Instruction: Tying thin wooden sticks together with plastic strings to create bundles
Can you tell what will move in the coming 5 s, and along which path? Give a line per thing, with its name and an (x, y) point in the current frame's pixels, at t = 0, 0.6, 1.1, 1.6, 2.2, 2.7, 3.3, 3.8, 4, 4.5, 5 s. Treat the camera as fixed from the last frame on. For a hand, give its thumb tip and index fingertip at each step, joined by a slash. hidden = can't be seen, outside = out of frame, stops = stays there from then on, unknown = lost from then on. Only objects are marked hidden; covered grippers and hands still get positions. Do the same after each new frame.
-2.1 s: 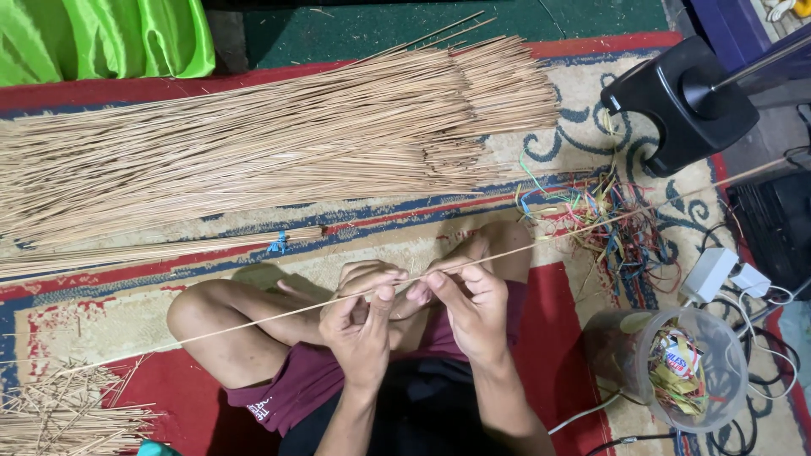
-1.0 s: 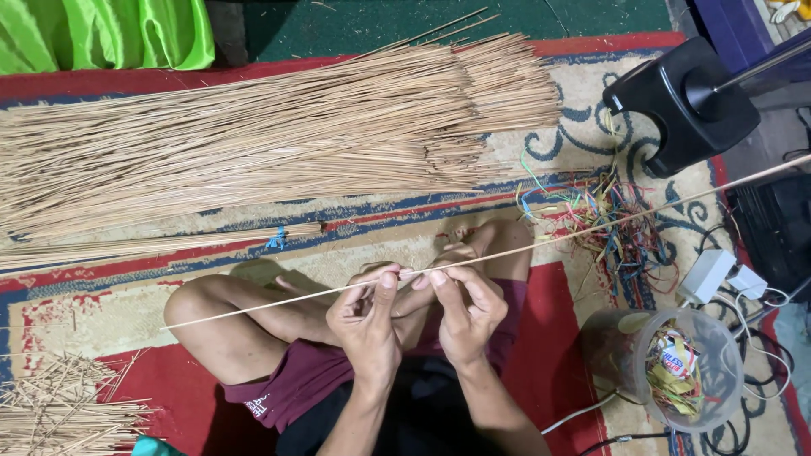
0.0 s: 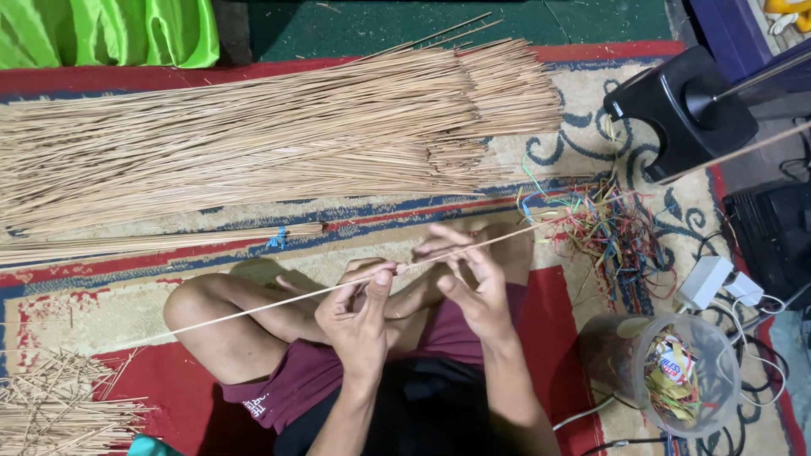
long thin wooden stick: (411, 265) (407, 268) (419, 277) (425, 273) (428, 278) (408, 284) (413, 284) (414, 280) (419, 275) stops
left hand: (386, 271)/(392, 267) (369, 268)/(372, 267) (422, 283)/(387, 276) (410, 278)/(400, 269) (419, 281)/(427, 276) (392, 278)/(401, 282) (394, 280)/(404, 282) (383, 278)/(397, 279) (391, 277)/(402, 277) (409, 279)/(414, 279) (412, 283)/(414, 287)
right hand: (439, 280)/(434, 229) (419, 274)/(416, 273) (442, 273)/(433, 271) (460, 276)/(447, 271) (443, 271)/(448, 276) (426, 289)/(427, 277) (418, 296)/(421, 289) (446, 286)/(442, 275) (462, 274)/(457, 271) (459, 280)/(450, 279) (458, 275)/(449, 276)

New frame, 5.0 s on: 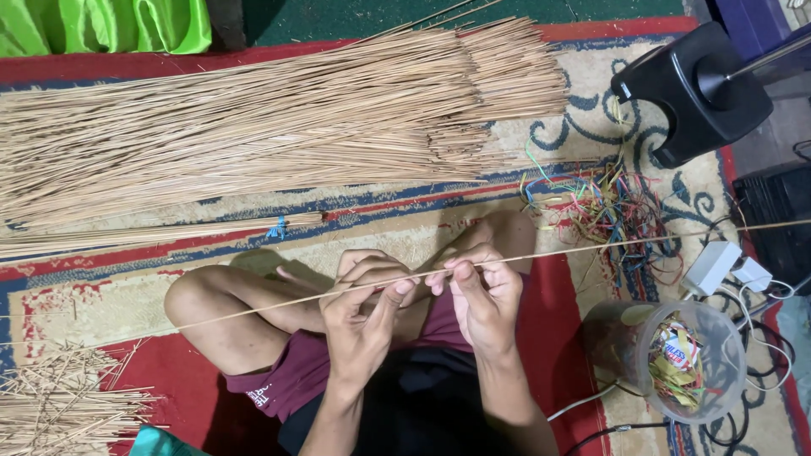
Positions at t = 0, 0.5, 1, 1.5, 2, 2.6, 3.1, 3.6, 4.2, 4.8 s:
long thin wooden stick: (421, 274) (418, 268) (421, 260) (421, 259) (423, 261) (424, 256) (423, 257) (430, 263) (417, 268) (431, 272)
left hand: (411, 277)/(413, 281) (407, 291)/(407, 264) (398, 269)/(411, 261) (412, 268)/(405, 257) (410, 261)/(411, 263) (405, 260)/(417, 255) (413, 257)/(418, 257) (413, 268)/(428, 264) (402, 264)/(407, 266) (413, 279)/(423, 273)
right hand: (459, 268)/(450, 269) (466, 263)/(458, 264) (463, 257)/(455, 256) (462, 254)/(453, 254) (460, 255)/(450, 254) (462, 248)/(451, 252) (459, 252)/(450, 255) (467, 255)/(456, 258) (433, 268)/(435, 266) (460, 267)/(452, 264)

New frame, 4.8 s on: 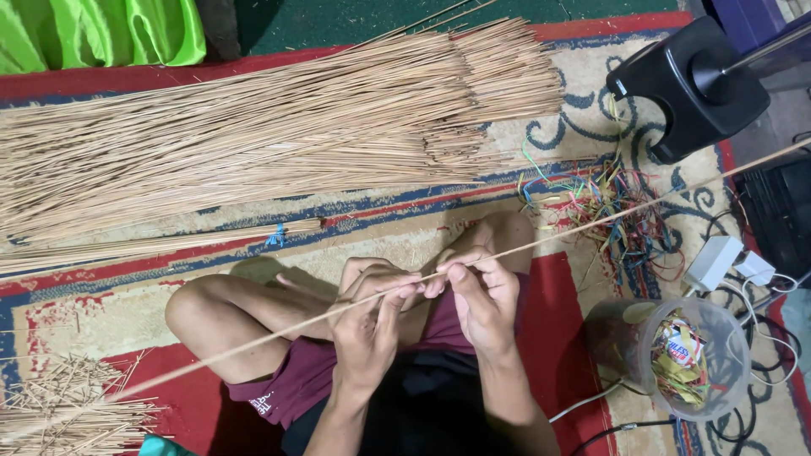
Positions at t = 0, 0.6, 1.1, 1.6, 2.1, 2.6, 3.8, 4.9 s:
left hand: (406, 285)/(417, 279) (410, 278)/(419, 272) (413, 279)/(418, 274) (409, 277)/(413, 270) (392, 279)/(406, 273) (410, 276)/(409, 274) (401, 276)/(392, 275) (397, 276)/(372, 282)
right hand: (455, 271)/(446, 268) (456, 271)/(444, 268) (463, 268)/(451, 266) (458, 271)/(446, 268) (465, 266)/(456, 260) (466, 263)/(457, 261) (434, 275)/(431, 273) (436, 281)/(429, 279)

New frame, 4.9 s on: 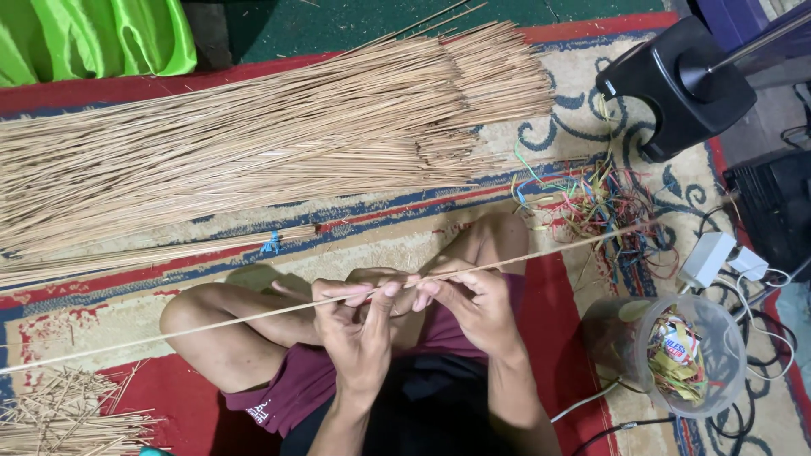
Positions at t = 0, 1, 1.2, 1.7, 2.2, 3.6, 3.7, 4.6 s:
left hand: (388, 283)/(363, 290) (412, 284)/(400, 288) (401, 285)/(390, 289) (384, 279)/(369, 292) (395, 296)/(388, 299) (399, 287)/(395, 289) (394, 287)/(392, 291) (387, 290)/(387, 292)
right hand: (427, 287)/(420, 285) (437, 273)/(417, 303) (426, 288)/(413, 299) (432, 289)/(421, 288) (459, 269)/(436, 295) (426, 283)/(422, 291) (422, 292)/(421, 287) (432, 292)/(419, 297)

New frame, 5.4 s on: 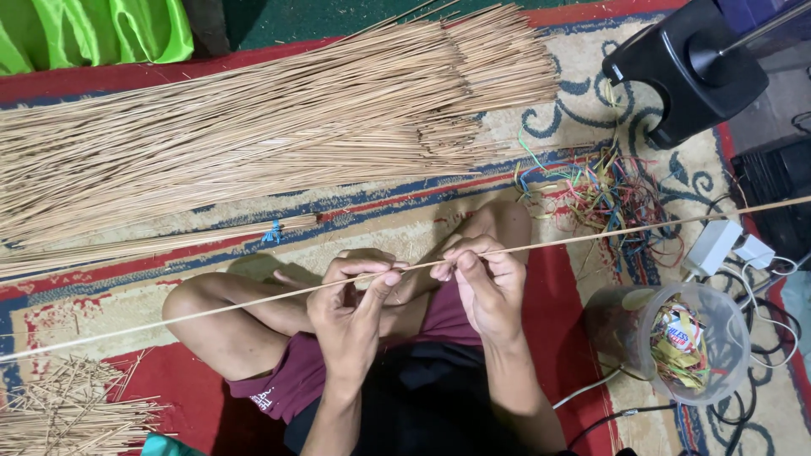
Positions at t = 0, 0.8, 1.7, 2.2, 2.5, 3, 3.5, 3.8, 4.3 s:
left hand: (396, 269)/(388, 270) (359, 270)/(362, 266) (418, 286)/(412, 263) (345, 275)/(364, 267) (398, 281)/(395, 269) (379, 274)/(392, 276) (402, 278)/(409, 282) (413, 276)/(417, 269) (400, 281)/(414, 286)
right hand: (463, 258)/(449, 257) (486, 250)/(475, 250) (467, 252)/(455, 256) (464, 267)/(457, 251) (457, 256)/(453, 262) (463, 250)/(461, 265) (464, 251)/(461, 263) (452, 259)/(455, 270) (453, 258)/(456, 272)

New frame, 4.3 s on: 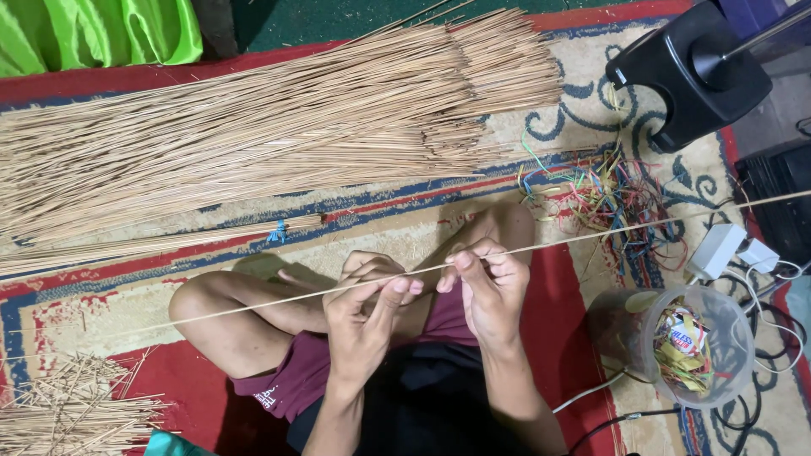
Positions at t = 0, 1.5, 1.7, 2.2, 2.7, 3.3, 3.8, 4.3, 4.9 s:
long thin wooden stick: (424, 270) (427, 269) (424, 266) (427, 274) (430, 274) (428, 268) (407, 266) stops
left hand: (406, 277)/(420, 283) (396, 273)/(411, 271) (392, 268)/(406, 266) (406, 277)/(413, 271) (419, 273)/(422, 270) (409, 270)/(416, 269) (377, 266)/(387, 265) (393, 269)/(376, 276) (390, 268)/(373, 275)
right hand: (459, 256)/(461, 271) (476, 261)/(453, 257) (467, 264)/(447, 261) (470, 277)/(452, 272) (438, 269)/(446, 271) (461, 261)/(444, 262) (424, 274)/(417, 273) (435, 271)/(423, 276) (433, 268)/(425, 275)

